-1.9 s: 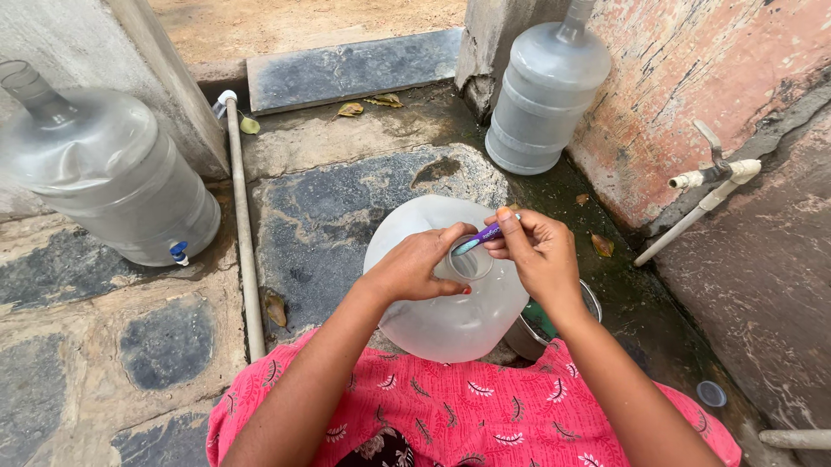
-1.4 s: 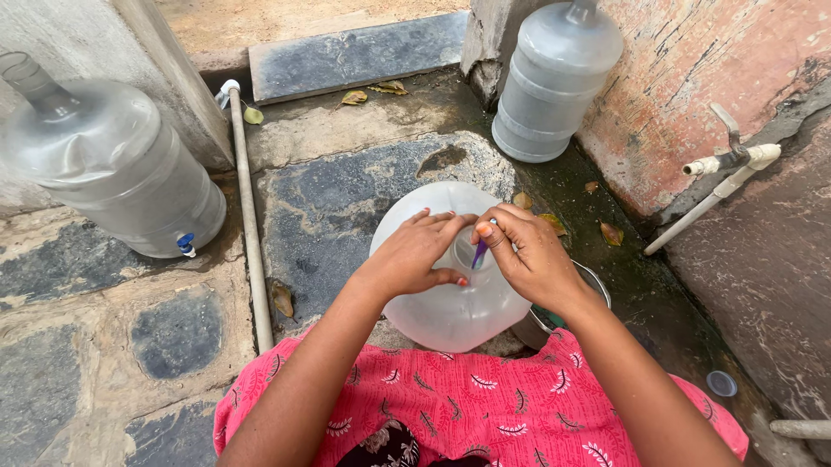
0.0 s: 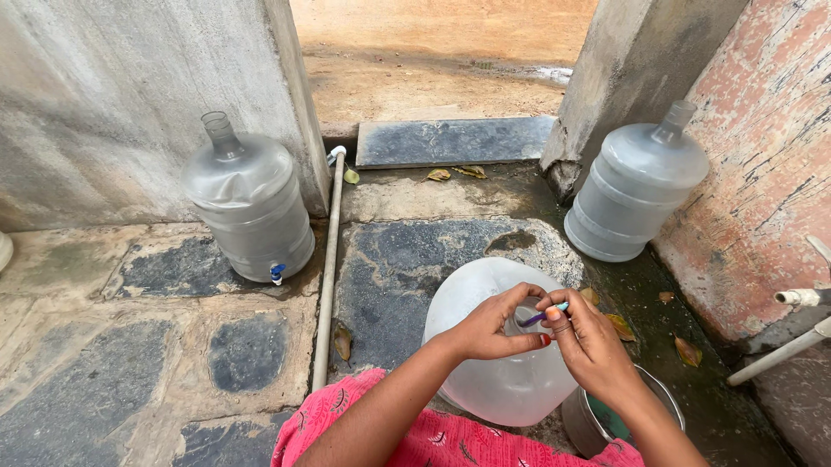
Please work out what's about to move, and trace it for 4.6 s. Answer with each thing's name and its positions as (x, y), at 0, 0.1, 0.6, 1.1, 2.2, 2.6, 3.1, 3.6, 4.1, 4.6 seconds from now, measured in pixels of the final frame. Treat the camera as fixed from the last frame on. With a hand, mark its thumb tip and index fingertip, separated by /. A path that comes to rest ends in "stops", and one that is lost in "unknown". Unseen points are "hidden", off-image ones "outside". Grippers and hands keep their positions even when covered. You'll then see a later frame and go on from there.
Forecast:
purple toothbrush: (539, 317) (540, 317) (549, 321) (586, 332) (578, 339) (545, 338) (551, 335) (562, 341) (553, 331) (555, 328)
large translucent water jug: (504, 341) (505, 342) (507, 346) (510, 349) (511, 345) (514, 350) (511, 347) (517, 350) (523, 350) (524, 347)
left hand: (545, 344)/(544, 299) (546, 344)/(546, 300) (553, 348)/(550, 305) (549, 358)/(554, 317) (540, 360)/(556, 320) (540, 367)/(555, 325) (535, 361)/(548, 327) (535, 363)/(555, 335) (561, 368)/(553, 312) (550, 363)/(549, 314)
right hand: (551, 308)/(545, 308) (550, 307)/(544, 306) (554, 308)/(548, 311) (606, 316)/(593, 321) (604, 330)/(593, 337) (542, 319)/(544, 328) (561, 324)/(557, 332) (574, 329)/(571, 338) (556, 307)/(551, 318) (559, 309)/(552, 318)

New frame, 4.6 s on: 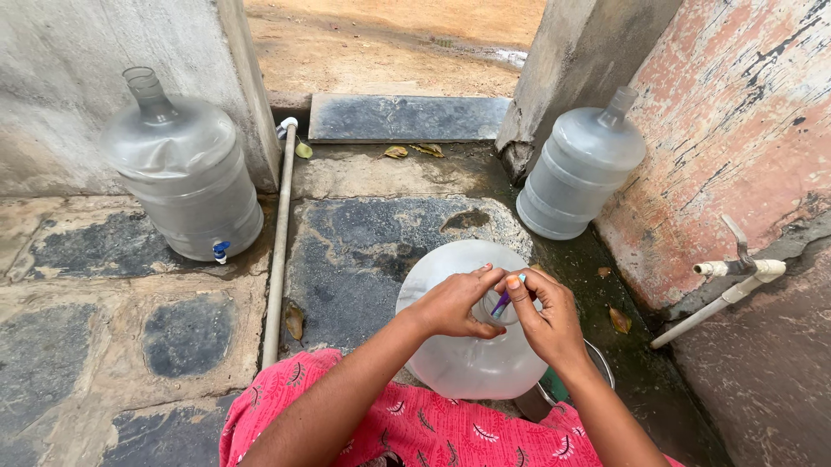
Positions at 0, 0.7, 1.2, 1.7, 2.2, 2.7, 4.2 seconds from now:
purple toothbrush: (504, 300) (514, 293) (507, 305) (506, 307) (508, 312) (535, 307) (506, 310)
left hand: (499, 334)/(499, 287) (508, 340)/(508, 289) (510, 343)/(512, 298) (512, 342)/(513, 300) (513, 344)/(514, 305) (511, 342)/(515, 300) (506, 338)/(501, 305)
right hand: (508, 281)/(502, 290) (530, 273)/(518, 281) (520, 280)/(514, 292) (515, 282)/(509, 295) (515, 287)/(512, 299) (556, 285)/(545, 298) (509, 291)/(505, 301)

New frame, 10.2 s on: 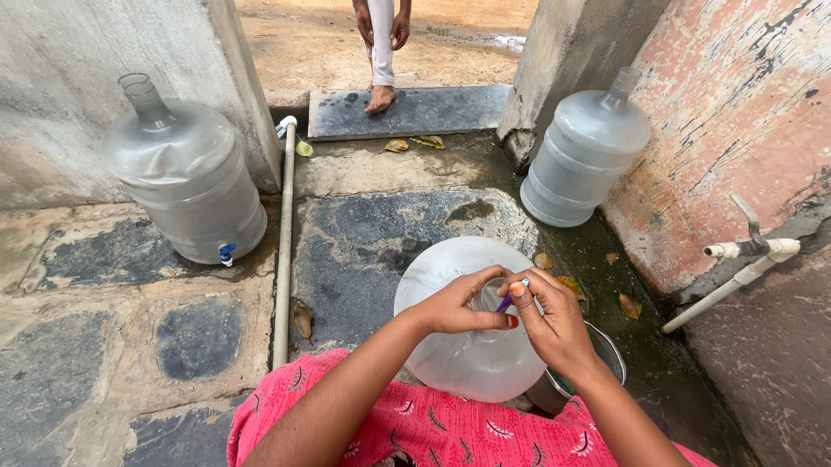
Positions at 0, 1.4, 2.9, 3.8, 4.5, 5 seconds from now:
purple toothbrush: (506, 302) (503, 304) (535, 304) (516, 299) (519, 297) (506, 299)
right hand: (513, 286)/(506, 295) (508, 287)/(502, 298) (557, 285)/(545, 293) (529, 278)/(519, 288) (534, 274)/(523, 288) (514, 277)/(506, 291)

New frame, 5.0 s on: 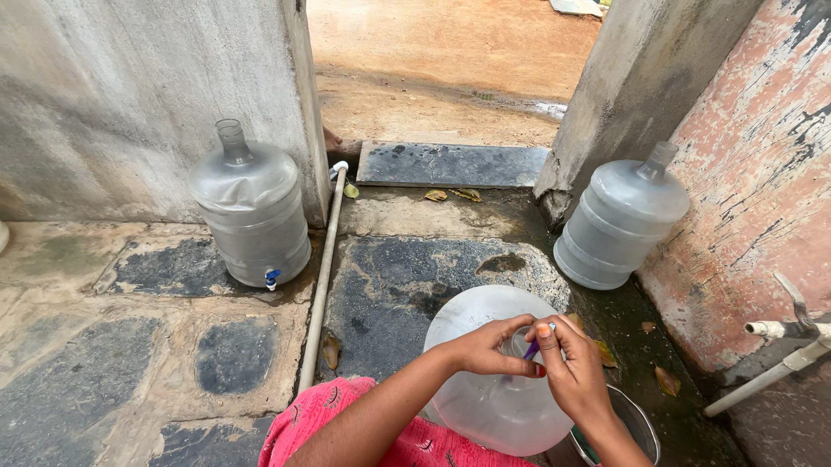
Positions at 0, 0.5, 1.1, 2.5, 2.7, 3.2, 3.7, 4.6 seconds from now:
purple toothbrush: (534, 348) (577, 343) (531, 344) (535, 341) (568, 335) (549, 343) (539, 349) (553, 356)
right hand: (543, 326)/(534, 340) (609, 323)/(587, 331) (538, 324)/(533, 335) (546, 311)/(540, 327) (602, 310)/(583, 327) (567, 316)/(560, 333) (545, 316)/(543, 336) (575, 333)/(569, 350)

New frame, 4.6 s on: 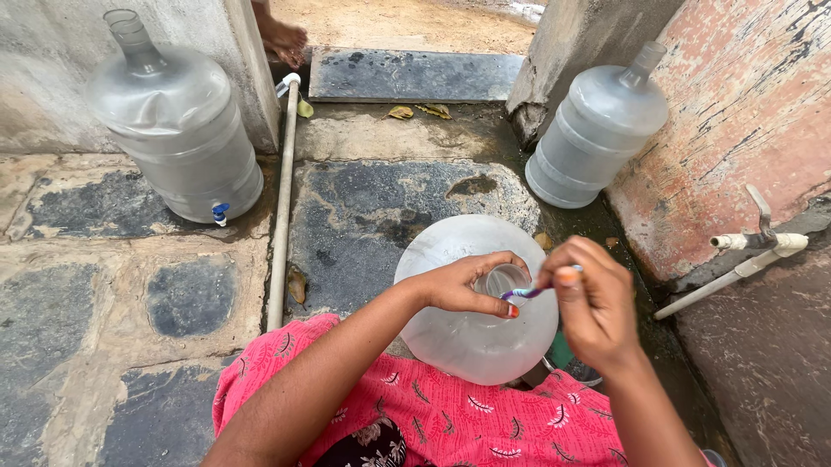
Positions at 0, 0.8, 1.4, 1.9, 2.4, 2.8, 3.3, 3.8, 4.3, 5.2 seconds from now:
purple toothbrush: (532, 291) (517, 284) (517, 286) (505, 289) (504, 290) (510, 285) (507, 287) (544, 287) (553, 292) (512, 291)
right hand: (558, 266)/(549, 282) (531, 256)/(525, 274) (537, 258)/(528, 275) (511, 255)/(509, 274) (508, 256)/(507, 277) (516, 250)/(511, 271) (516, 256)/(511, 273) (576, 258)/(555, 275) (593, 264)/(567, 280) (520, 256)/(514, 276)

